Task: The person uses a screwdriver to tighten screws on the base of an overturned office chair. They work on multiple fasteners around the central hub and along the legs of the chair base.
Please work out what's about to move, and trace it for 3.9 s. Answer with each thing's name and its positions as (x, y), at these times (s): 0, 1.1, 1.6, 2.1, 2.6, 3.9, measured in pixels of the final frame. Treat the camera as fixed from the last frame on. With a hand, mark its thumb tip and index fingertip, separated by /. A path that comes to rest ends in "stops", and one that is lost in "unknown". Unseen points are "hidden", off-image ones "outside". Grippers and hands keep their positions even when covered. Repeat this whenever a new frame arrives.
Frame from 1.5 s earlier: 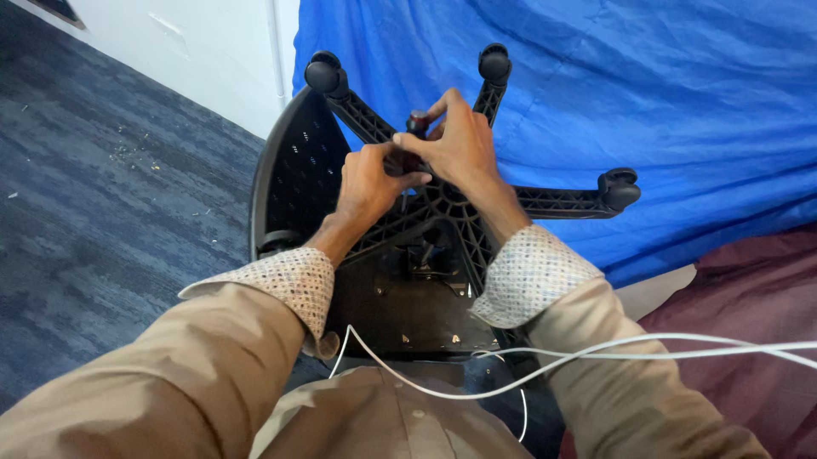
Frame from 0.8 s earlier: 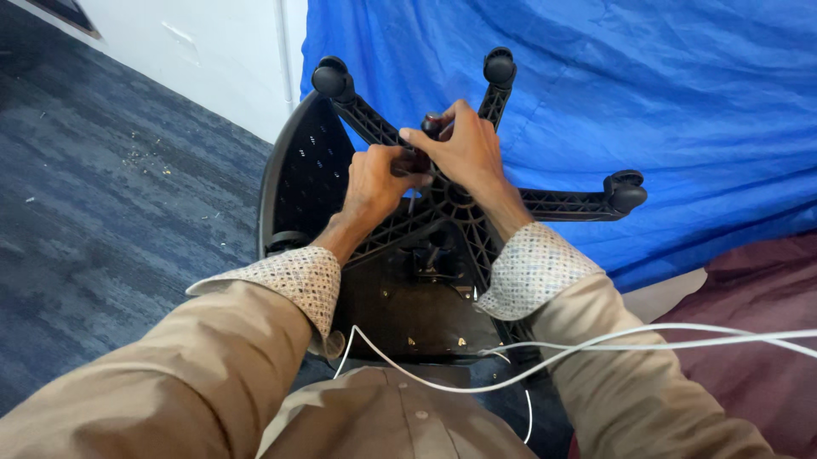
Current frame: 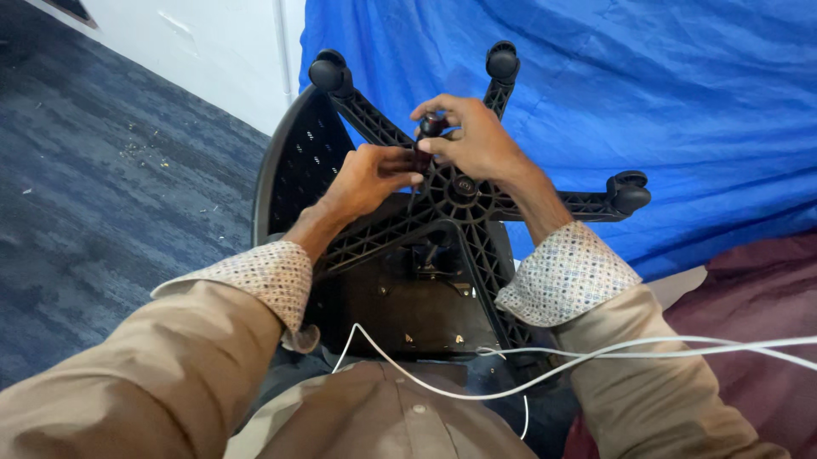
screwdriver with red and black handle: (424, 149) (437, 152) (438, 153) (428, 160) (410, 168) (411, 159)
left hand: (423, 177)/(425, 157) (405, 221)/(401, 216) (402, 222)/(399, 215) (413, 202)/(403, 188) (413, 180)/(421, 174) (408, 189)/(405, 172)
right hand: (419, 146)/(416, 119) (431, 140)/(442, 111) (433, 140)/(447, 110) (433, 137)/(429, 101) (388, 149)/(390, 113) (410, 151)/(418, 119)

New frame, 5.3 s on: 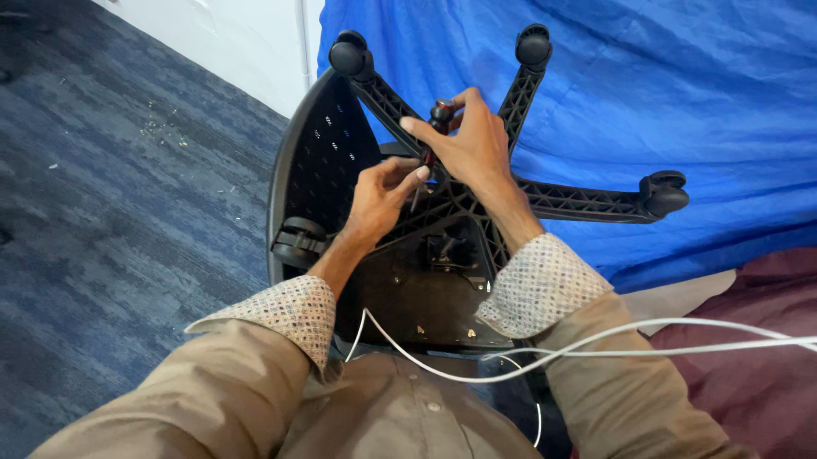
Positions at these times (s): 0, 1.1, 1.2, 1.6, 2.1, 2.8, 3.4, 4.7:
left hand: (425, 172)/(425, 165) (427, 170)/(433, 164) (428, 170)/(436, 178) (428, 176)/(423, 168) (429, 182)/(419, 165) (427, 180)/(422, 172) (429, 177)/(427, 169) (428, 168)/(435, 161)
right hand: (408, 126)/(454, 107) (412, 128)/(456, 124) (410, 125)/(442, 107) (414, 128)/(450, 112) (420, 134)/(435, 109) (417, 132)/(450, 126) (425, 137)/(455, 127) (426, 131)/(426, 109)

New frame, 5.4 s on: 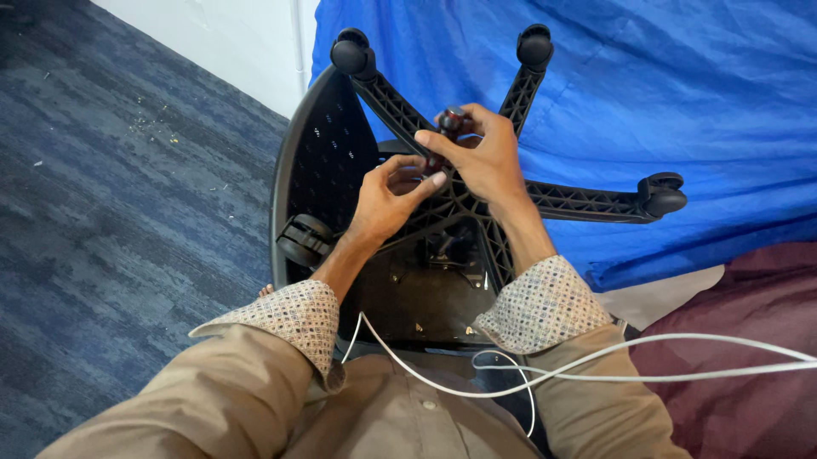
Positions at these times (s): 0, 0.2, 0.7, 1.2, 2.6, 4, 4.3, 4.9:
screwdriver with red and black handle: (438, 154) (433, 152) (432, 152) (437, 155) (432, 151) (443, 138) stops
left hand: (433, 183)/(423, 168) (426, 171)/(428, 170) (426, 171)/(427, 167) (429, 176)/(426, 170) (431, 184)/(419, 167) (432, 165)/(428, 155) stops
right hand: (421, 133)/(438, 119) (430, 139)/(438, 120) (425, 141)/(435, 128) (425, 141)/(441, 121) (426, 137)/(431, 121) (445, 140)/(444, 111) (434, 136)/(447, 122) (424, 130)/(433, 124)

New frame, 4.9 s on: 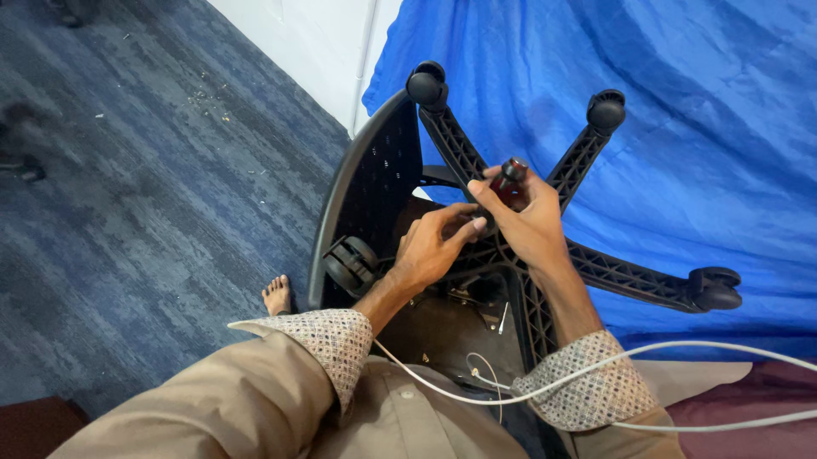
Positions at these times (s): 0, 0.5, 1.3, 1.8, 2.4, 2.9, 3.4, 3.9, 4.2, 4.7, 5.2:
screwdriver with red and black handle: (498, 198) (491, 199) (467, 193) (470, 196) (469, 193) (473, 195) (474, 197) (480, 198) (475, 195) (525, 204) (520, 212)
left hand: (482, 224)/(477, 209) (479, 234)/(465, 213) (462, 229)/(454, 211) (467, 233)/(453, 215) (463, 223)/(455, 210) (468, 226)/(458, 214) (467, 225)/(456, 211) (465, 228)/(454, 214) (458, 216)/(458, 210) (451, 270)/(450, 253) (443, 274)/(450, 257)
right hand: (477, 186)/(486, 179) (464, 197)/(497, 192) (442, 192)/(467, 182) (454, 204)/(478, 188) (451, 197)/(478, 187) (458, 194)/(483, 189) (457, 195)/(483, 189) (466, 193)/(487, 188) (469, 197)/(473, 173) (531, 180)/(539, 181) (524, 189)/(533, 186)

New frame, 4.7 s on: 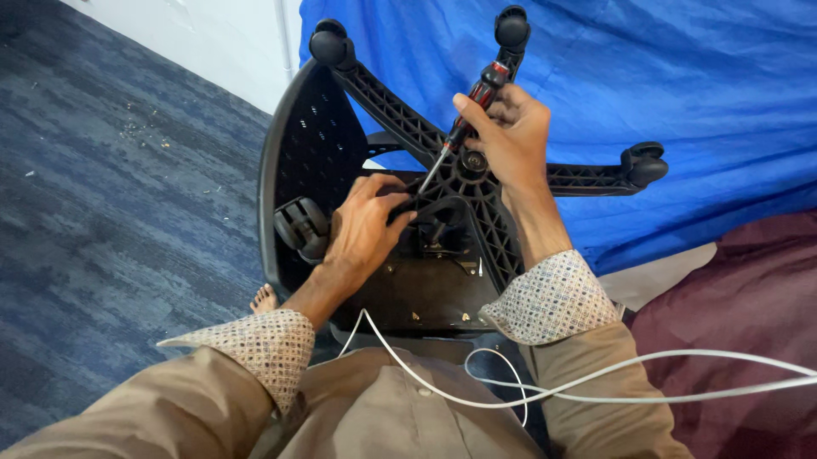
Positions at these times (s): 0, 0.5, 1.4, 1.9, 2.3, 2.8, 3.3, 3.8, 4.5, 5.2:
screwdriver with red and black handle: (462, 126) (460, 137) (447, 140) (435, 145) (431, 142) (425, 138) (422, 143) (425, 143) (424, 148) (415, 146)
left hand: (412, 215)/(407, 199) (407, 221)/(409, 204) (410, 222)/(401, 202) (425, 186)/(421, 176) (425, 178)/(418, 171) (418, 174)/(414, 167) (426, 182)/(414, 168) stops
right hand: (459, 99)/(470, 99) (456, 111)/(467, 106) (436, 128)/(451, 108) (423, 128)/(430, 91) (405, 143)/(429, 137) (403, 135)/(423, 117) (399, 150)/(420, 138) (397, 150)/(420, 141) (412, 135)/(415, 103) (400, 146)/(411, 117)

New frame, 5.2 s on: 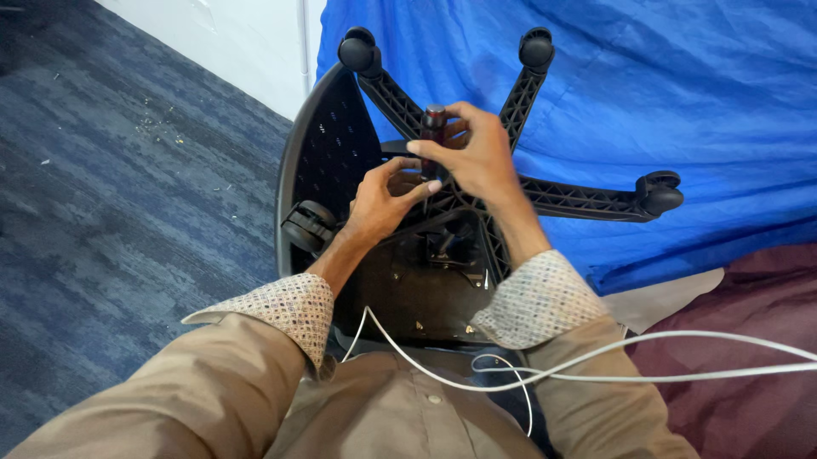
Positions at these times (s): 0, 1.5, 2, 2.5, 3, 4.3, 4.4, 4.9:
screwdriver with red and black handle: (430, 148) (443, 152) (446, 154) (452, 156) (452, 155) (443, 151) stops
right hand: (418, 146)/(429, 120) (425, 145)/(447, 138) (432, 148)/(455, 125) (434, 153)/(458, 140) (431, 154)/(452, 147) (438, 150)/(447, 115) (430, 151)/(445, 125) (424, 156)/(444, 138)

